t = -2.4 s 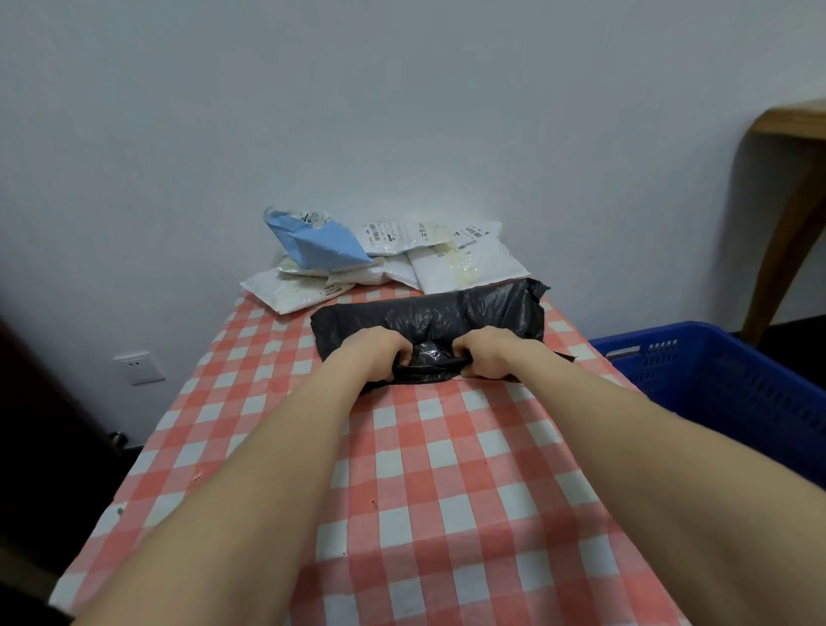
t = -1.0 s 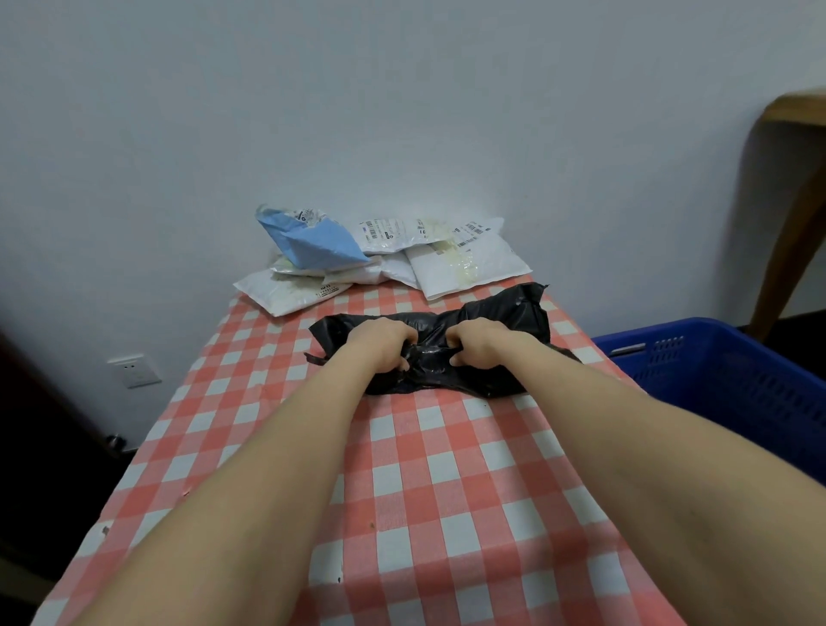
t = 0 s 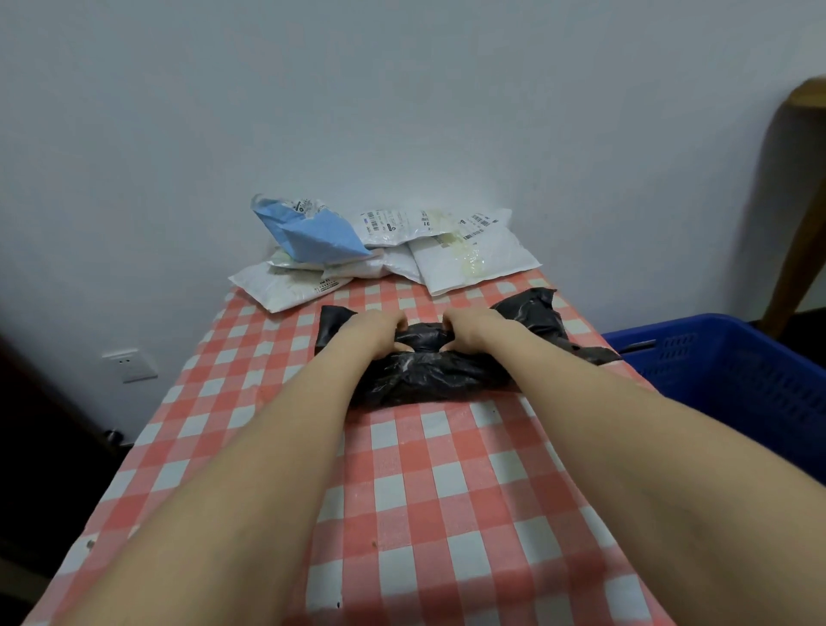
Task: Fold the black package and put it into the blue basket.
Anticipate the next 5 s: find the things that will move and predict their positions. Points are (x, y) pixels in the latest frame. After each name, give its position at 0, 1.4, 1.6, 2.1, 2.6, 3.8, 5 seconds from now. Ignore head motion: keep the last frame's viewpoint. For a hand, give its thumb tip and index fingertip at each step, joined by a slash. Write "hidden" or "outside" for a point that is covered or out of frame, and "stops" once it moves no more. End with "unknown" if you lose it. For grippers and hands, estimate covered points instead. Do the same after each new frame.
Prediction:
black plastic package: (432, 358) (450, 359) (448, 359) (447, 368) (459, 356) (424, 364) (416, 366)
left hand: (411, 348)/(398, 326) (463, 347)/(449, 336) (464, 343)/(450, 332) (471, 357)/(452, 340) (443, 409)/(443, 384) (377, 412)/(372, 388) (388, 362)/(391, 351)
right hand: (439, 347)/(450, 329) (487, 332)/(495, 317) (492, 323)/(495, 316) (468, 353)/(485, 333) (489, 402)/(499, 392) (431, 405)/(441, 391) (413, 360)/(413, 348)

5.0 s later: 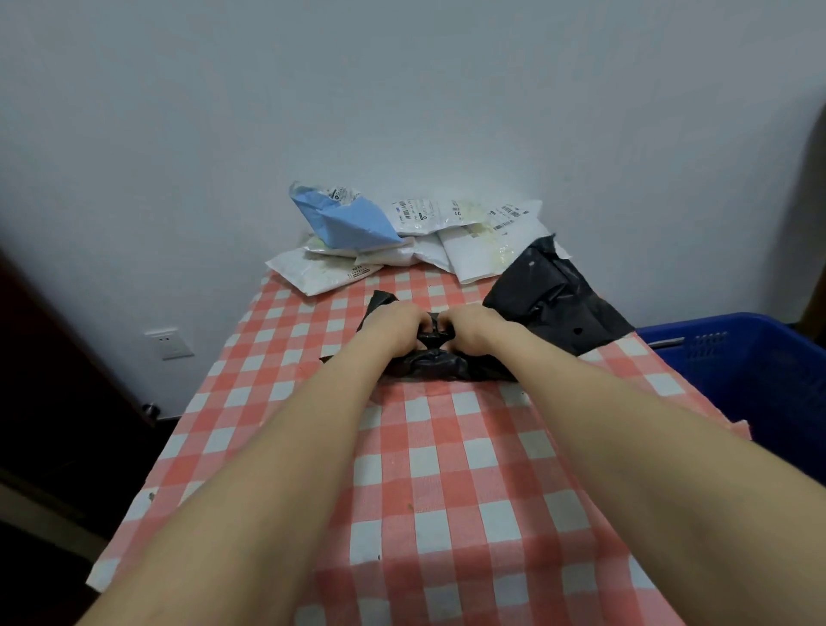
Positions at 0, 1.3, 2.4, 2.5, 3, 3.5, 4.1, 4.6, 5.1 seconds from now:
black plastic package: (445, 350) (468, 343) (480, 349) (480, 349) (475, 342) (468, 334) (466, 342) (457, 345) (475, 346)
left hand: (419, 345)/(421, 335) (435, 313)/(417, 295) (472, 332)/(463, 313) (469, 366)/(454, 335) (435, 384)/(428, 379) (413, 373)/(415, 355) (415, 330)/(407, 342) (420, 311)/(423, 290) (421, 328)/(413, 305)
right hand: (443, 344)/(443, 333) (471, 294)/(471, 272) (493, 340)/(507, 314) (490, 372)/(504, 344) (515, 382)/(528, 383) (518, 333)/(491, 335) (489, 318)/(503, 322) (436, 310)/(438, 282) (428, 337)/(428, 308)

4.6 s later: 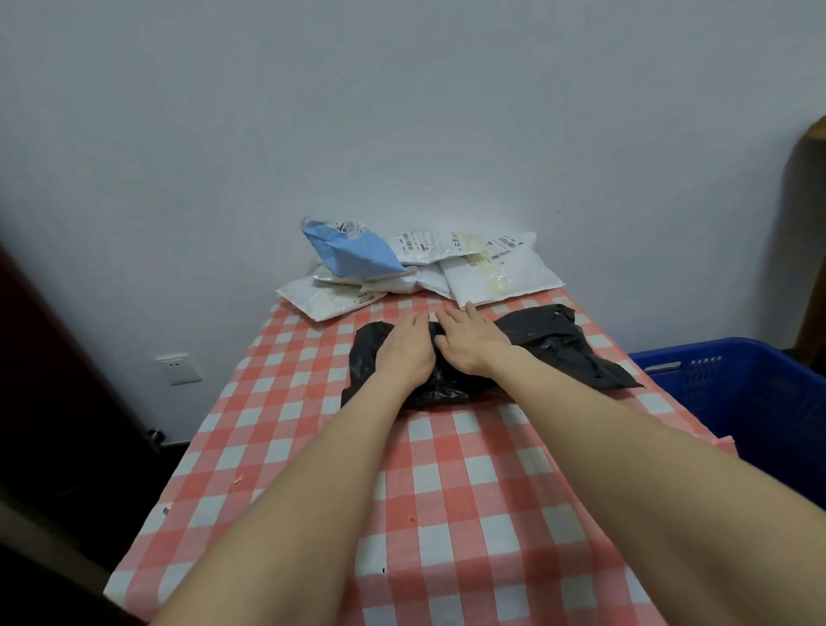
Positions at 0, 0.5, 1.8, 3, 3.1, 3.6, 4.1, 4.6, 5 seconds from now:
black plastic package: (458, 367) (475, 367) (476, 365) (471, 371) (471, 370) (470, 369) (480, 363) stops
left hand: (423, 334)/(426, 314) (423, 350)/(416, 328) (455, 323)/(452, 299) (510, 351)/(501, 327) (510, 351)/(501, 326) (432, 320)/(435, 293) (415, 352)/(413, 325) (416, 358)/(399, 333) (414, 358)/(400, 333)
right hand: (438, 333)/(440, 307) (430, 358)/(430, 331) (491, 326)/(496, 292) (518, 345)/(516, 323) (517, 345)/(516, 323) (473, 312)/(477, 290) (425, 356)/(423, 330) stops

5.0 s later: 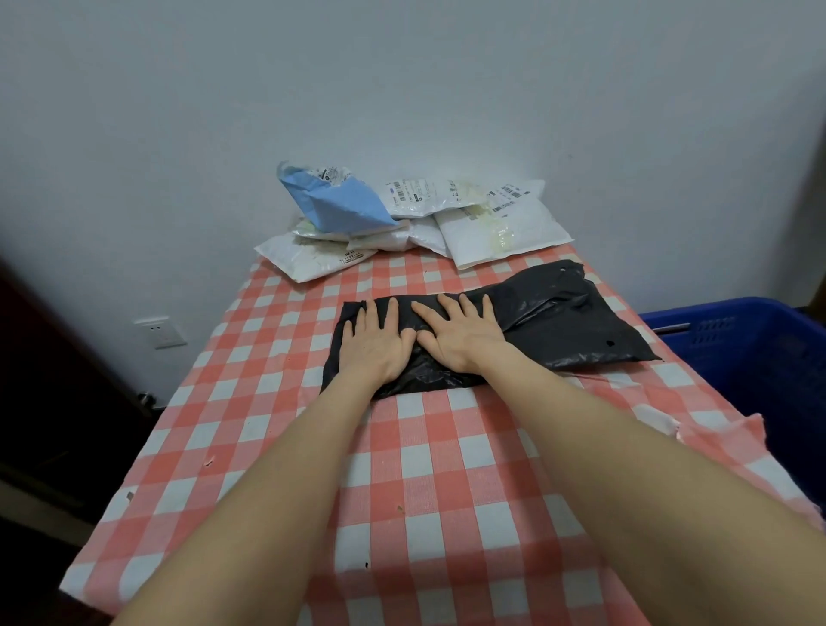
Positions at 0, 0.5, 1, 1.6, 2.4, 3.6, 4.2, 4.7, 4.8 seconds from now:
left hand: (405, 325)/(389, 297) (493, 291)/(487, 258) (514, 320)/(513, 290) (484, 302)/(468, 273) (448, 323)/(427, 297) (462, 322)/(453, 298) (427, 318)/(406, 296) (381, 315)/(336, 316) (384, 311)/(348, 317)
right hand: (418, 328)/(416, 299) (505, 294)/(515, 256) (519, 320)/(519, 287) (501, 295)/(509, 266) (472, 328)/(488, 293) (466, 331)/(481, 295) (483, 324)/(500, 287) (546, 301)/(582, 273) (551, 303)/(588, 278)

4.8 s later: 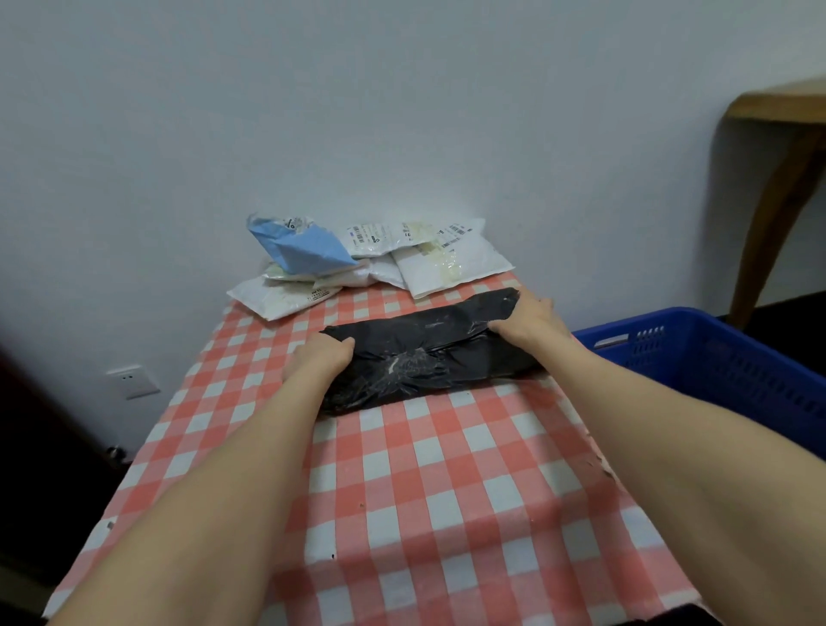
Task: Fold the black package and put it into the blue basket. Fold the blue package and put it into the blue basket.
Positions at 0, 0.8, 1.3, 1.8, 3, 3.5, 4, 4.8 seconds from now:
black plastic package: (423, 352) (423, 352) (427, 353) (482, 301) hidden hidden (633, 452) (619, 401)
left hand: (347, 339)/(315, 347) (349, 325)/(322, 336) (358, 330)/(340, 339) (428, 284)/(428, 305) unknown
right hand: (490, 321)/(520, 298) (465, 321)/(510, 292) (479, 318)/(496, 317) (532, 295)/(546, 298) unknown

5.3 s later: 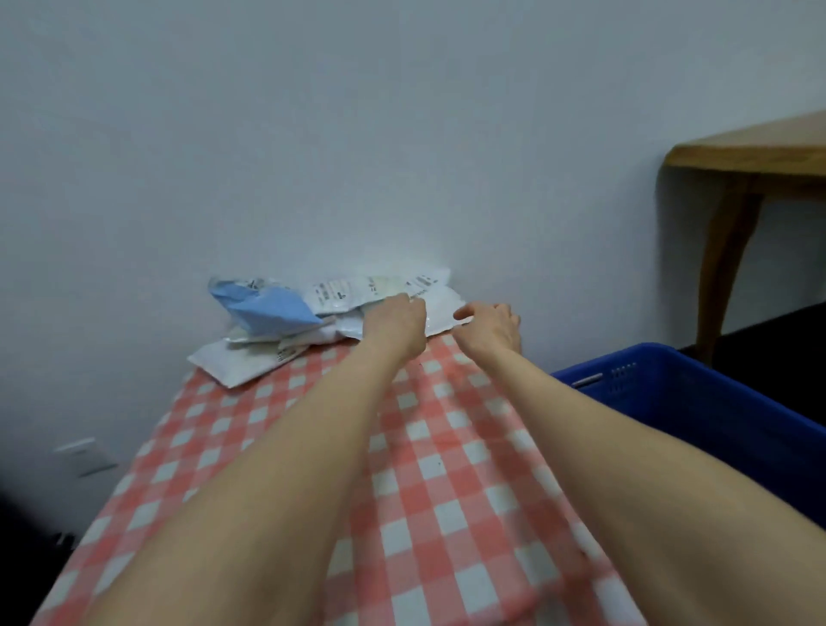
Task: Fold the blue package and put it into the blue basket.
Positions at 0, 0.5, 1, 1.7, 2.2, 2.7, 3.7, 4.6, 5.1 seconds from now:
light blue package with white label: (265, 308) (265, 308) (273, 306) (375, 354) (392, 367) (379, 376) (397, 390) (398, 402) (402, 413)
left hand: (413, 325)/(415, 303) (282, 318)/(265, 292) (263, 312)/(254, 305) (417, 378)/(408, 383) (383, 381)/(370, 342) (356, 397)/(345, 355) (356, 413)/(369, 416) (370, 434)/(370, 400) (374, 419)/(367, 406)
right hand: (466, 326)/(458, 309) (328, 323)/(341, 307) (289, 315)/(312, 317) (406, 368)/(427, 338) (401, 368)/(412, 335) (385, 380)/(381, 353) (413, 434)/(409, 423) (413, 423)/(410, 395) (403, 414)/(415, 403)

